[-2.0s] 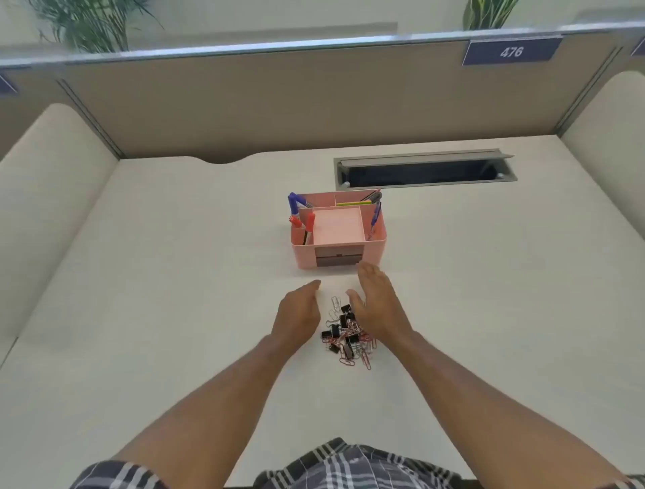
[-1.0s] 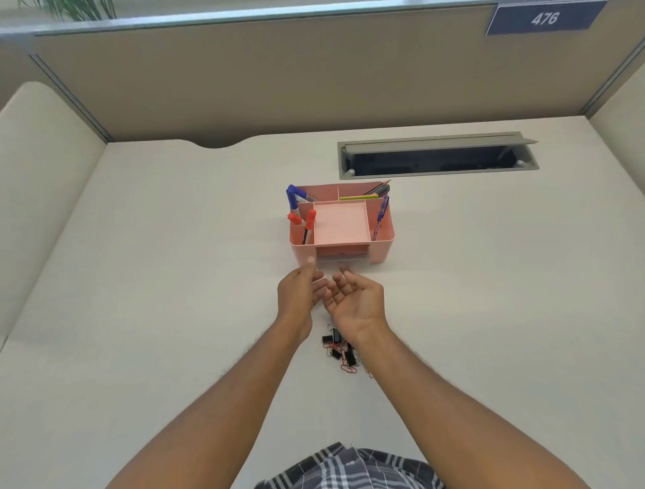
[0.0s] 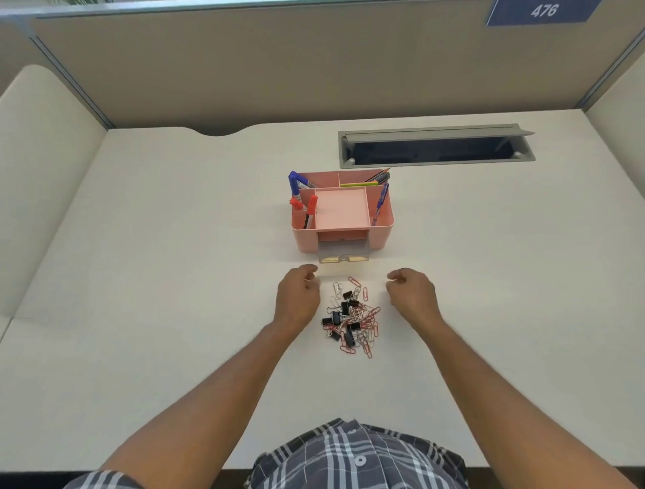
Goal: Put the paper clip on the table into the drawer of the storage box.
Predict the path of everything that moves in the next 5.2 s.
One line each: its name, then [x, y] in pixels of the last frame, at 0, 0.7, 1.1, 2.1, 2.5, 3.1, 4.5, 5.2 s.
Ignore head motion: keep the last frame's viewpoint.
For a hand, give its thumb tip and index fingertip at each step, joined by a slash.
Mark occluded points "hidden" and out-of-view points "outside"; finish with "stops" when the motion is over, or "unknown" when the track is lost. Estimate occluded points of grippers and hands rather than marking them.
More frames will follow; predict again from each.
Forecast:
left hand: [313, 278]/[314, 266] [333, 294]/[337, 288] [328, 295]/[333, 298] [325, 245]/[332, 244] [322, 250]/[327, 249] [330, 300]/[334, 291] [328, 239]/[334, 240] [331, 299]/[333, 292]
right hand: [395, 287]/[388, 278] [370, 294]/[356, 282] [369, 293]/[364, 298] [360, 235]/[352, 236] [362, 237]/[353, 235] [374, 306]/[362, 297] [363, 237]/[355, 234] [361, 304]/[357, 288]

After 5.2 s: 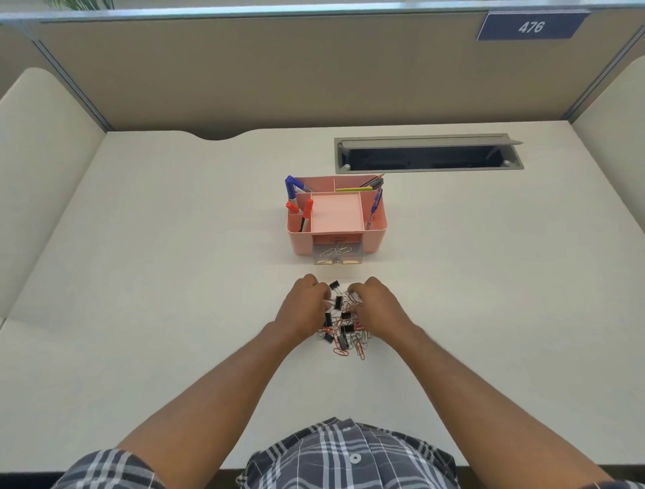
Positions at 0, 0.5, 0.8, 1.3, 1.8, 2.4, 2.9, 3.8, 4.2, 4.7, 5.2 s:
black binder clip: [339, 302] [339, 302] [333, 297] [337, 305] [337, 305] [308, 296] hidden hidden hidden hidden hidden
left hand: [325, 301]/[327, 295] [325, 303]/[323, 303] [317, 296]/[325, 295] [322, 302]/[327, 299] [313, 300]/[320, 294] [295, 293]/[298, 287] [322, 303]/[318, 301] [324, 300]/[331, 291] [322, 302]/[326, 306] [316, 308]/[324, 303] [322, 304]/[322, 304]
right hand: [355, 307]/[351, 291] [360, 302]/[357, 305] [364, 294]/[356, 293] [367, 295]/[360, 293] [369, 296]/[359, 294] [366, 296]/[358, 296] [362, 295]/[355, 295] [353, 255]/[348, 256] [341, 301]/[347, 295] [352, 303]/[345, 302] [348, 287]/[347, 283]

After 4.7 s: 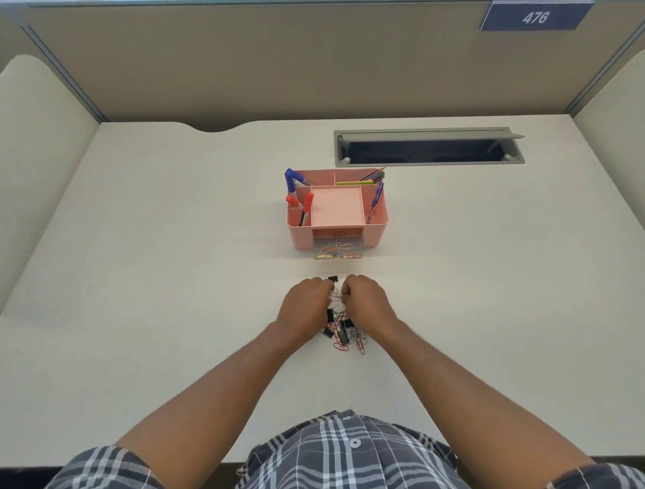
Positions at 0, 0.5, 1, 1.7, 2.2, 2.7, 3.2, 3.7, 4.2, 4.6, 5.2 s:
left hand: [317, 303]/[324, 298] [322, 298]/[322, 298] [314, 297]/[320, 297] [323, 237]/[331, 235] [320, 296]/[327, 288] [316, 299]/[320, 299] [323, 255]/[327, 255] [321, 261]/[326, 257] [337, 313]/[337, 310] [330, 306]/[333, 308] [330, 301]/[337, 295]
right hand: [352, 298]/[345, 296] [349, 281]/[347, 278] [358, 282]/[355, 279] [353, 233]/[342, 231] [365, 297]/[364, 299] [364, 299]/[362, 304] [359, 253]/[354, 254] [368, 262]/[359, 260] [362, 314]/[357, 312] [361, 303]/[361, 300] [362, 301]/[358, 299]

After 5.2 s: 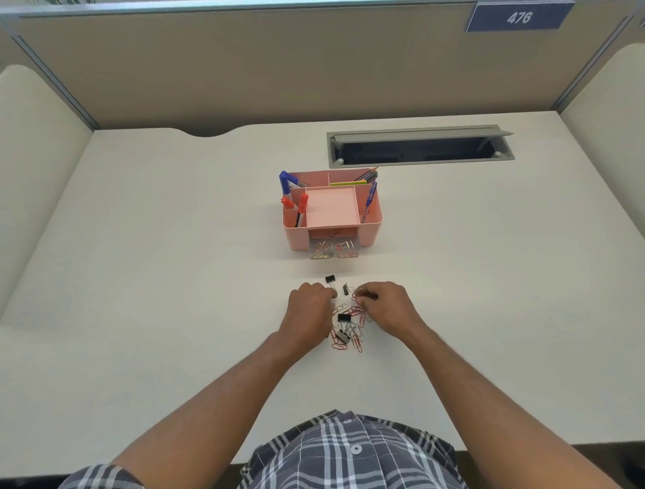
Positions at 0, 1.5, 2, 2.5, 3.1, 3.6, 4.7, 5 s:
left hand: [328, 300]/[335, 294] [317, 302]/[327, 290] [325, 302]/[322, 304] [309, 300]/[312, 298] [321, 313]/[321, 304] [320, 309]/[322, 311] [326, 304]/[330, 289] [327, 307]/[327, 299]
right hand: [359, 299]/[356, 297] [366, 309]/[357, 310] [356, 303]/[347, 305] [357, 306]/[349, 306] [356, 306]/[348, 306] [356, 305]/[348, 306] [359, 293]/[346, 290] [352, 311]/[340, 301]

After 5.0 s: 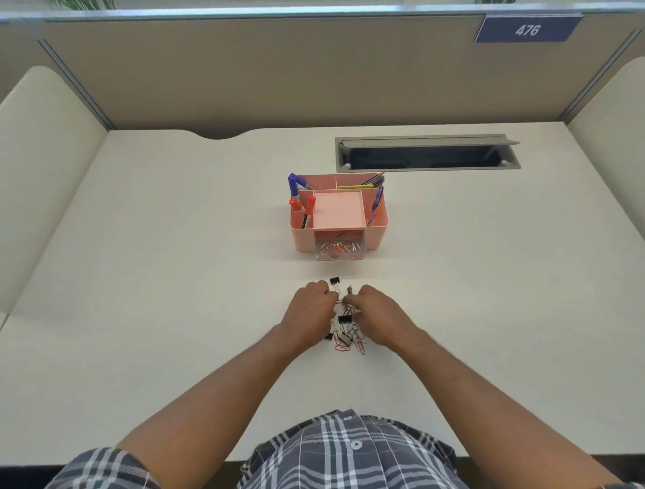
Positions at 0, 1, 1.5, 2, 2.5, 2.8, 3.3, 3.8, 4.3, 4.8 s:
left hand: [331, 309]/[331, 301] [321, 302]/[319, 309] [322, 311]/[322, 313] [323, 279]/[323, 287] [324, 250]/[326, 254] [328, 309]/[323, 306] [321, 309]/[322, 313] [327, 253]/[334, 255] [312, 280]/[317, 276] [311, 328]/[312, 327]
right hand: [355, 313]/[344, 303] [358, 305]/[357, 310] [352, 309]/[351, 311] [359, 273]/[357, 276] [357, 243]/[349, 244] [358, 312]/[348, 309] [359, 310]/[357, 315] [359, 255]/[355, 257] [352, 288]/[346, 285] [354, 319]/[349, 316]

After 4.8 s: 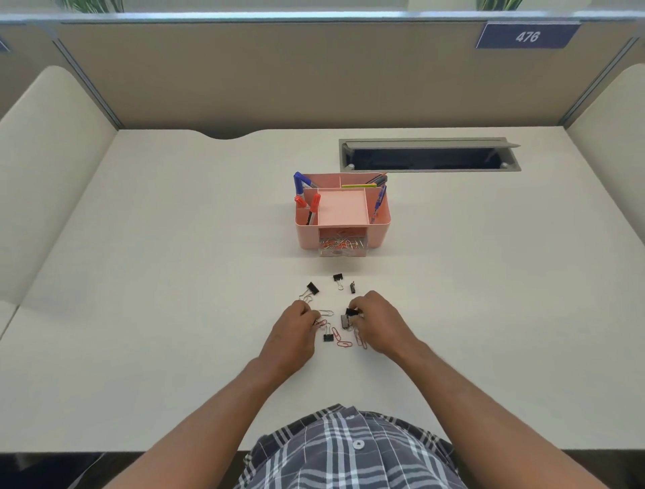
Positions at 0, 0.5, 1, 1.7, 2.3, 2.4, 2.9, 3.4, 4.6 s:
black binder clip: [310, 318] [308, 309] [301, 307] [291, 300] stops
bunch of colored paper clips: [360, 339] [360, 339] [360, 339] [360, 331] [346, 323] [346, 323] [352, 316] [353, 305] hidden
left hand: [315, 323]/[316, 322] [309, 311]/[309, 302] [300, 313]/[300, 306] [316, 329]/[322, 319] [321, 322]/[328, 307] [322, 321]/[325, 317] [328, 316]/[325, 321] [324, 303]/[324, 312] [339, 334]/[326, 316]
right hand: [357, 315]/[351, 311] [357, 311]/[351, 301] [368, 303]/[363, 299] [358, 337]/[367, 320] [355, 322]/[351, 324] [357, 323]/[351, 322] [365, 312]/[354, 311] [361, 306]/[353, 305] [356, 328]/[364, 325]

